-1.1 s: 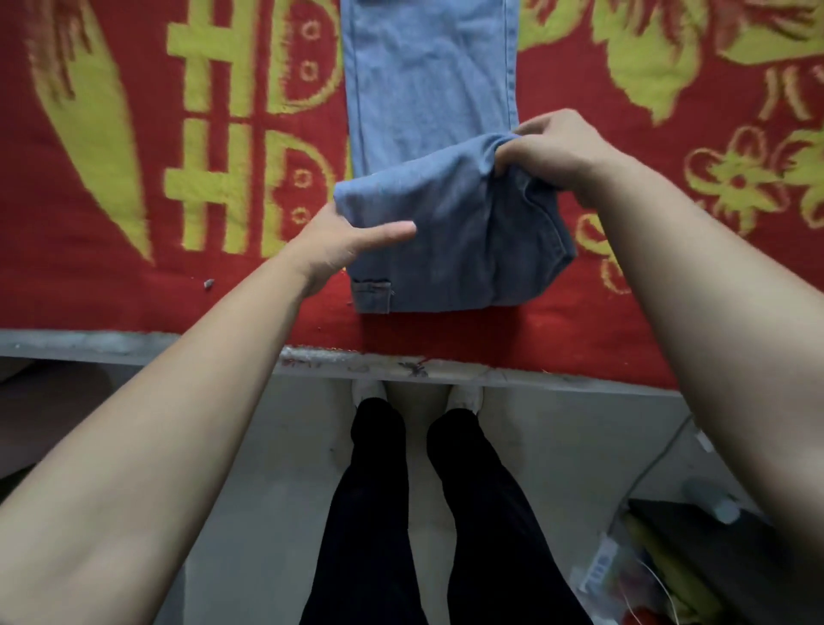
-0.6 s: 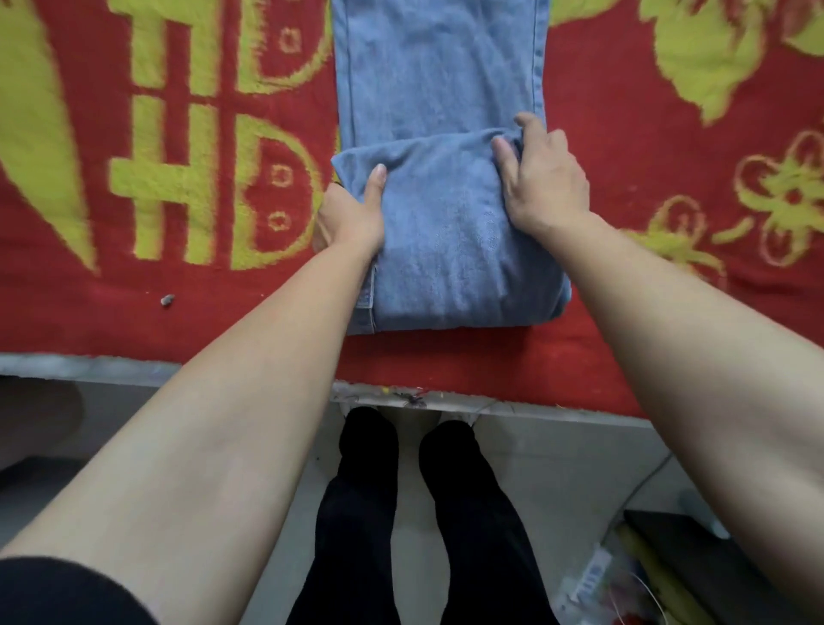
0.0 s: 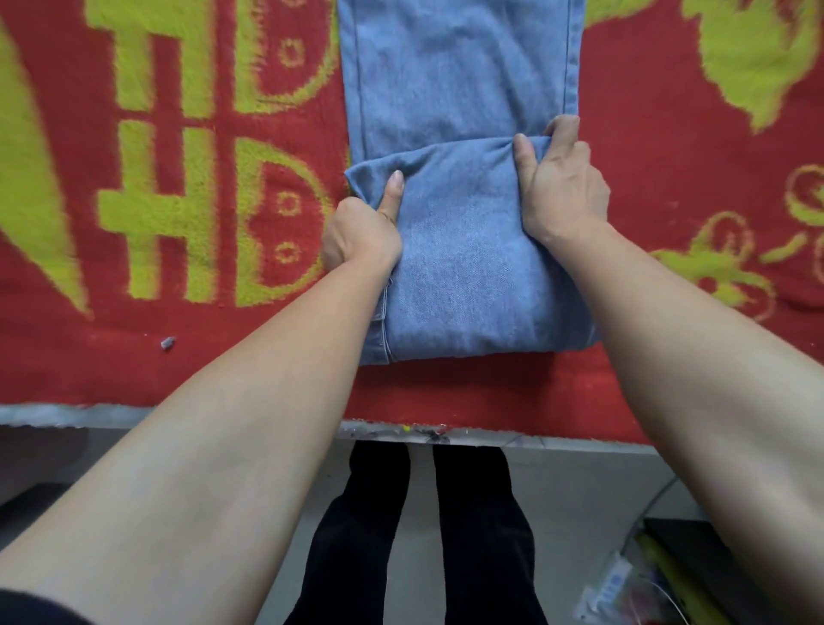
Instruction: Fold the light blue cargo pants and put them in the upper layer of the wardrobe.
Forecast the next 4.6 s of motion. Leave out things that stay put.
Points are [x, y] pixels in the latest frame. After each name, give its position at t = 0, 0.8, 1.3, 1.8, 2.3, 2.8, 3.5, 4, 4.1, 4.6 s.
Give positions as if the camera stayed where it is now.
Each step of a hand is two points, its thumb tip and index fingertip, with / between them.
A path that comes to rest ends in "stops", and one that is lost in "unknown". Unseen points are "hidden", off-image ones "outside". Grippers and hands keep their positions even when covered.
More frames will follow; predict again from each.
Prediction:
light blue cargo pants: [463, 193] [478, 216] [457, 216] [448, 160] [447, 168] [461, 170] [458, 258] hidden hidden hidden
left hand: [396, 172]/[364, 221] [419, 220]/[375, 230] [347, 255]/[358, 272] [315, 122]/[320, 169] [379, 123]/[305, 167] [422, 137]/[391, 0] [396, 253]/[401, 193] unknown
right hand: [522, 136]/[553, 138] [502, 345]/[460, 273] [496, 237]/[475, 166] [540, 102]/[621, 65] [505, 125]/[569, 94] [461, 129]/[456, 56] [519, 205]/[508, 181] unknown

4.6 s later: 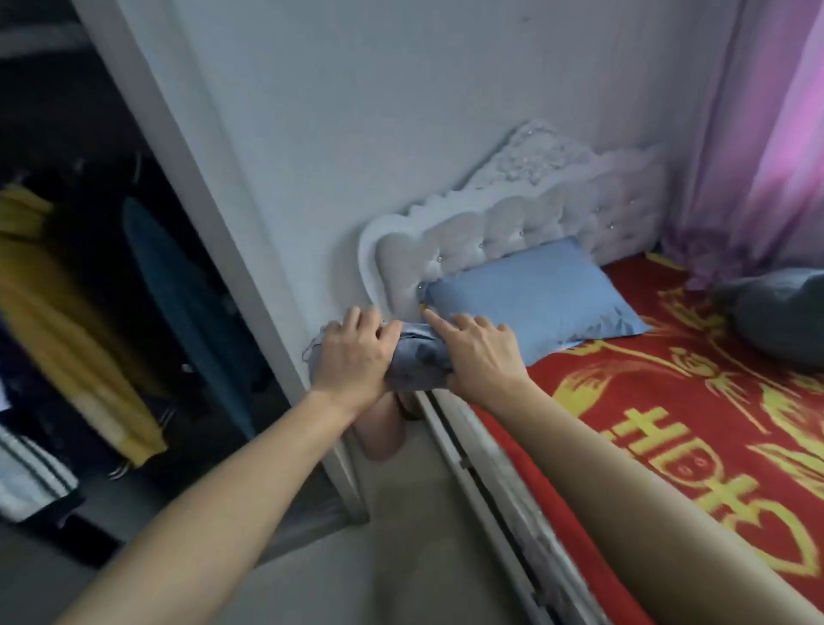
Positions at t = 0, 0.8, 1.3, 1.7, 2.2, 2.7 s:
light blue cargo pants: [412, 357] outside outside outside outside outside
left hand: [380, 367]/[383, 339] outside outside outside [9, 4]/outside outside
right hand: [443, 369]/[429, 304] outside outside outside outside outside

